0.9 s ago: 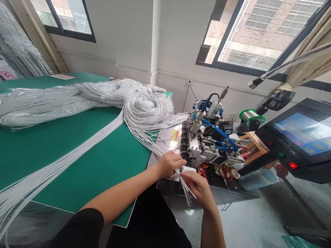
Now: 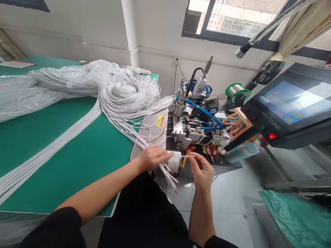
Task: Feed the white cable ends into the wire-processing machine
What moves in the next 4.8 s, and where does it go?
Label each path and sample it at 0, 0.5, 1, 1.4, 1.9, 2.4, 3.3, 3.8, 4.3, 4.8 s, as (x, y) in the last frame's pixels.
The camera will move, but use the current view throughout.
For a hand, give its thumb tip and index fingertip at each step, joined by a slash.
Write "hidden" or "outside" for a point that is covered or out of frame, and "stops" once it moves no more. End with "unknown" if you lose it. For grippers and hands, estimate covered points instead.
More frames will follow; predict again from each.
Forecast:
bunch of white cables: (164, 169) (167, 169) (168, 162) stops
white cable: (179, 156) (182, 152) (172, 142) (170, 138) (170, 141) (164, 139) (164, 139) (164, 139) (164, 139) hidden
left hand: (168, 158)/(174, 154) (168, 157)/(175, 153) (160, 146)/(171, 145) (160, 146)/(170, 144) (159, 148)/(168, 146) (158, 148)/(166, 145) (160, 148)/(167, 144) stops
right hand: (191, 158)/(188, 154) (192, 153)/(188, 152) (182, 147)/(181, 149) (181, 146)/(181, 150) (180, 146)/(182, 151) (186, 150)/(187, 158) (182, 169)/(185, 175) (181, 168)/(183, 173) (180, 169)/(183, 174) (183, 164)/(187, 170)

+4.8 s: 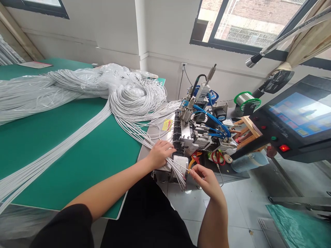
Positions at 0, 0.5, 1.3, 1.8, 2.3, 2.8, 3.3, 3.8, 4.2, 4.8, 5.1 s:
white cable: (182, 167) (182, 167) (179, 155) (173, 153) (165, 153) (169, 150) (177, 148) (180, 151) (170, 149) stops
left hand: (169, 152)/(176, 151) (169, 152)/(175, 151) (176, 155)/(173, 157) (174, 156)/(173, 157) (173, 154)/(172, 157) (172, 152)/(178, 152) (171, 153)/(181, 150) (171, 155)/(182, 150) (170, 154)/(175, 152) (170, 154)/(175, 151) (170, 153)/(175, 147)
right hand: (190, 171)/(194, 177) (190, 171)/(193, 177) (194, 156)/(192, 156) (192, 154)/(190, 155) (190, 152)/(188, 152) (186, 153)/(187, 155) (186, 151)/(188, 156) (188, 151)/(187, 158) (196, 164)/(196, 170) (185, 175)/(185, 177) (186, 168)/(186, 171)

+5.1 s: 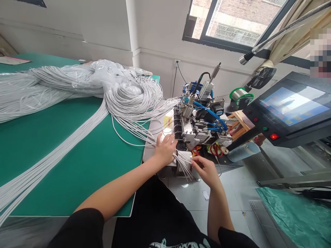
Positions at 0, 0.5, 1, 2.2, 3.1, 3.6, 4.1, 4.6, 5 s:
white cable: (186, 159) (183, 145) (180, 143) (178, 138) (178, 138) hidden hidden hidden hidden
white cable: hidden hidden hidden (185, 161) (186, 156) (186, 155) (186, 155) (186, 155) (188, 149)
left hand: (174, 149)/(178, 143) (178, 148)/(183, 147) (176, 148)/(182, 146) (174, 150)/(178, 147) (175, 149)/(182, 145) (174, 150)/(181, 148) (173, 152)/(179, 149) (174, 149)/(182, 147) (178, 150)/(184, 149)
right hand: (191, 162)/(190, 164) (192, 145)/(192, 148) (189, 146)/(191, 151) (191, 160)/(191, 164) (193, 157)/(193, 161) (195, 156)/(194, 159) (193, 156)/(193, 160) (194, 155)/(193, 158) (195, 147)/(194, 149)

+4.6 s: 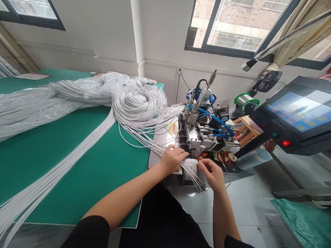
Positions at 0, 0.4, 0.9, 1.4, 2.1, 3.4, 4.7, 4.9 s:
white cable: (192, 163) (194, 156) (193, 156) (193, 155) (192, 153) (188, 150) hidden hidden
right hand: (200, 163)/(200, 166) (201, 155)/(200, 156) (200, 154)/(197, 154) (199, 155)/(196, 155) (195, 153)/(196, 157) (198, 179)/(198, 181) (199, 179)/(200, 184) (198, 179)/(199, 184)

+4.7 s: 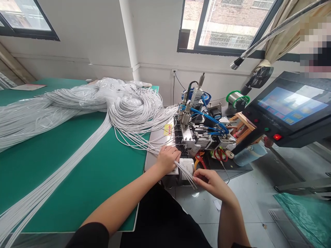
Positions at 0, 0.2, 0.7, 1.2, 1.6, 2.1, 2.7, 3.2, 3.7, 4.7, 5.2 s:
white cable: hidden hidden hidden hidden hidden hidden hidden hidden (195, 174) (194, 156) (188, 154)
left hand: (180, 155)/(181, 154) (180, 155)/(181, 155) (180, 155)/(181, 155) (180, 155)/(181, 155) (180, 155)/(181, 156) (180, 155)/(181, 155) (179, 155)/(183, 153) (181, 162)/(188, 160) (183, 162)/(189, 160) (180, 161)/(189, 156) (177, 157)/(184, 155)
right hand: (194, 178)/(196, 183) (193, 178)/(195, 183) (191, 179)/(194, 183) (191, 179)/(193, 183) (191, 179)/(194, 183) (191, 179)/(193, 183) (191, 180)/(193, 184) (199, 168)/(202, 174) (201, 180)/(202, 185) (200, 153)/(197, 153) (194, 152)/(191, 153)

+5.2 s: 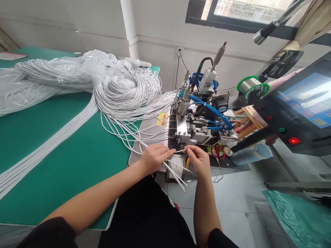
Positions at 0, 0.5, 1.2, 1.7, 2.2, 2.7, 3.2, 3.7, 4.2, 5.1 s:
white cable: hidden hidden (178, 160) (166, 185) (143, 210) (131, 219) (139, 185) (137, 175) (141, 168) (141, 168)
left hand: (166, 153)/(175, 151) (164, 151)/(173, 148) (162, 152)/(170, 148) (164, 153)/(170, 148) (171, 156)/(174, 154) (169, 155)/(169, 155) (162, 152)/(170, 149) (163, 153)/(169, 149) (162, 152)/(167, 150) (165, 149)/(170, 146)
right hand: (187, 149)/(184, 149) (184, 148)/(185, 153) (192, 153)/(188, 159) (189, 163)/(190, 166) (194, 159)/(195, 160) (191, 150)/(190, 147) (185, 149)/(186, 150) (183, 148)/(186, 153) (183, 149)/(185, 154) (186, 173)/(187, 172)

